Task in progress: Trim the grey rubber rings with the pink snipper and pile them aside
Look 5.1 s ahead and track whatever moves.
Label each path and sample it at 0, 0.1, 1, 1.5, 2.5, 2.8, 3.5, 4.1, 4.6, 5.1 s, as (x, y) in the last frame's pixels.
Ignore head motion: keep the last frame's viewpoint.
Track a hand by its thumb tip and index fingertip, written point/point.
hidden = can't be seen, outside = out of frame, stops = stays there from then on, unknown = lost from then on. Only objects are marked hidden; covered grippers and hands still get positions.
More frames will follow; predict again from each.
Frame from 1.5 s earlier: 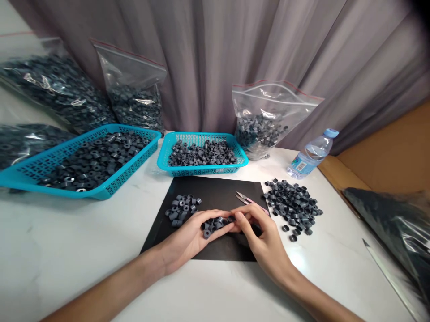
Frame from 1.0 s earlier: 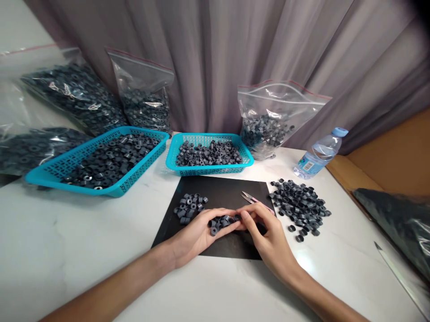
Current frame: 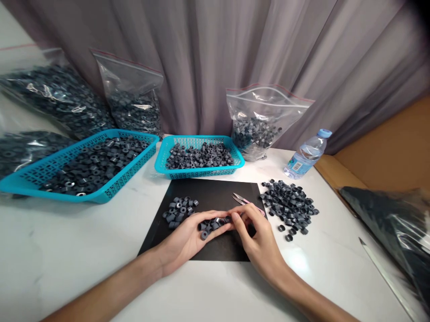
handful of grey rubber rings: (212, 226) (213, 225) (212, 224) (209, 226) (209, 233) (210, 235) (210, 233) (212, 234) (212, 236) (218, 246)
left hand: (217, 216)/(226, 213) (217, 215)/(227, 211) (216, 213)/(231, 214) (213, 207)/(226, 213) (217, 206)/(224, 225) (221, 207)/(223, 229) (216, 210)/(225, 229) (220, 214)/(231, 230) (216, 207)/(231, 222) (224, 213)/(243, 238)
right hand: (236, 216)/(231, 220) (236, 216)/(231, 219) (218, 250)/(206, 233) (228, 240)/(219, 223) (228, 230)/(231, 237) (229, 229)/(226, 229) (230, 225)/(229, 232) (230, 222)/(230, 230) (228, 237)/(218, 224) (221, 239)/(223, 241)

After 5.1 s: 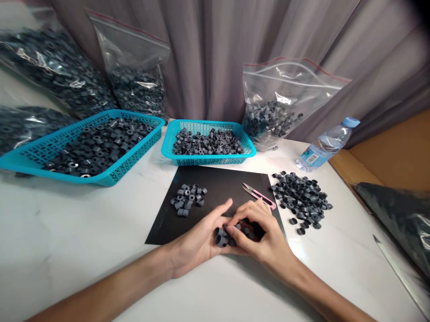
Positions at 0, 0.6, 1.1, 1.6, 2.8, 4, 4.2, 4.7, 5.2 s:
handful of grey rubber rings: (228, 235) (232, 232) (230, 229) (229, 228) (223, 228) (227, 221) (225, 219) (223, 222) (222, 220)
grey rubber ring: hidden (240, 212) (246, 209) (246, 209) hidden (247, 203) (245, 201) (245, 203) (244, 206)
left hand: (235, 202)/(255, 228) (233, 201)/(247, 222) (228, 196)/(249, 215) (227, 194)/(251, 218) (230, 200)/(246, 211) (232, 203)/(245, 209) (231, 207)/(245, 209) (239, 210)/(248, 207) (234, 208)/(243, 206)
right hand: (231, 227)/(233, 230) (249, 211)/(246, 216) (249, 212)/(247, 207) (248, 215)/(245, 208) (238, 234)/(229, 220) (252, 210)/(249, 200) (254, 207)/(250, 202) (253, 207)/(246, 201) (252, 207)/(246, 190)

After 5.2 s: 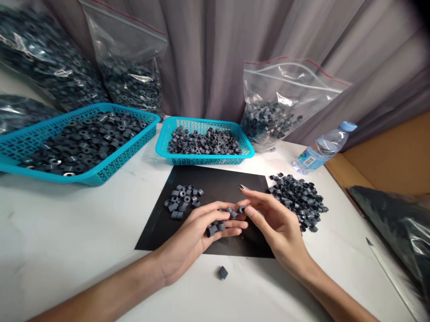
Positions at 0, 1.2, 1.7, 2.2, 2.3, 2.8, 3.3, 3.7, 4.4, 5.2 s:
pink snipper: (245, 189) (245, 189) (245, 189) (245, 189) (255, 199) (250, 197) (247, 198) (245, 201) (244, 200) (258, 181)
handful of grey rubber rings: (218, 224) (214, 218) (222, 226) (218, 215) (215, 214) (207, 206) (209, 204) (208, 203) (209, 205) (204, 217)
grey rubber ring: (242, 210) (235, 207) (237, 211) (240, 216) (238, 214) (231, 202) (231, 199) (230, 199) (230, 201) (216, 202)
left hand: (231, 212)/(241, 210) (227, 203)/(235, 202) (226, 211)/(232, 210) (235, 212)/(240, 206) (235, 211)/(240, 205) (227, 201)/(229, 203) (225, 202)/(226, 199) (225, 199)/(226, 197) (225, 201)/(226, 200) (217, 199)/(221, 200)
right hand: (250, 211)/(244, 193) (231, 260)/(226, 257) (242, 226)/(239, 210) (257, 201)/(258, 185) (253, 203)/(253, 190) (262, 203)/(254, 203) (251, 215)/(245, 192) (251, 214)/(244, 193) (251, 214)/(245, 193) (252, 195)/(244, 181)

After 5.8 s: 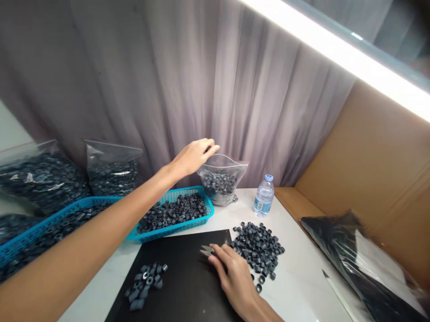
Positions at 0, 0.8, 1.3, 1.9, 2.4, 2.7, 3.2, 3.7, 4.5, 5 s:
pink snipper: (209, 252) (203, 261) (205, 262) (213, 268) (213, 269) (219, 260) (216, 263) stops
small pile of grey rubber rings: (145, 283) (145, 283) (145, 283) (154, 292) (156, 293) (145, 283) stops
left hand: (219, 151)/(214, 160) (229, 166)/(227, 162) (227, 155)/(223, 161) (177, 269)/(179, 266) (180, 272)/(184, 277) (189, 280)/(199, 278) (172, 255)/(174, 248) (181, 251)/(184, 250) (190, 292)/(196, 271) (191, 295)/(196, 274)
right hand: (214, 257)/(209, 247) (208, 266)/(204, 258) (208, 267)/(206, 262) (212, 273)/(212, 266) (213, 274)/(212, 268) (220, 265)/(219, 258) (218, 268)/(218, 262) (217, 271)/(218, 264) (218, 272)/(217, 259) (225, 271)/(216, 253)

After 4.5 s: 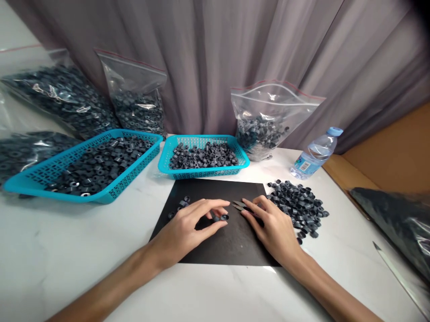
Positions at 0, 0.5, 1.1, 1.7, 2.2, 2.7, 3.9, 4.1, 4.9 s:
pink snipper: (241, 207) (244, 207) (247, 208) (252, 206) (252, 206) (255, 199) (237, 219) stops
grey rubber ring: (226, 216) (227, 220) (226, 214) (234, 221) (233, 222) (229, 216) stops
left hand: (222, 223)/(229, 207) (222, 226)/(229, 209) (223, 211)/(229, 210) (233, 219)/(235, 219) (233, 226)/(231, 221) (233, 222)/(233, 214) (229, 219)/(229, 211) stops
right hand: (246, 212)/(243, 201) (252, 212)/(243, 196) (249, 214)/(242, 195) (241, 232)/(238, 217) (249, 212)/(248, 200) (261, 205)/(255, 208) (248, 233)/(243, 209) stops

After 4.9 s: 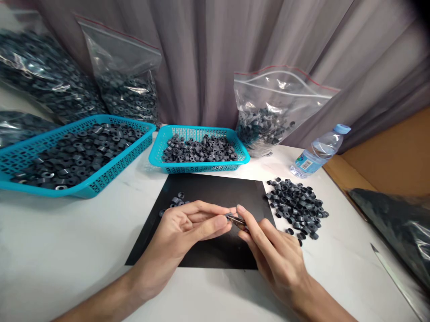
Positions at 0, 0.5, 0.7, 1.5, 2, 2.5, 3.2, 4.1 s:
left hand: (226, 221)/(228, 214) (220, 216)/(225, 211) (219, 216)/(224, 213) (222, 215)/(225, 220) (221, 215)/(221, 227) (223, 219)/(222, 227) (223, 217)/(224, 221) (222, 217)/(224, 215)

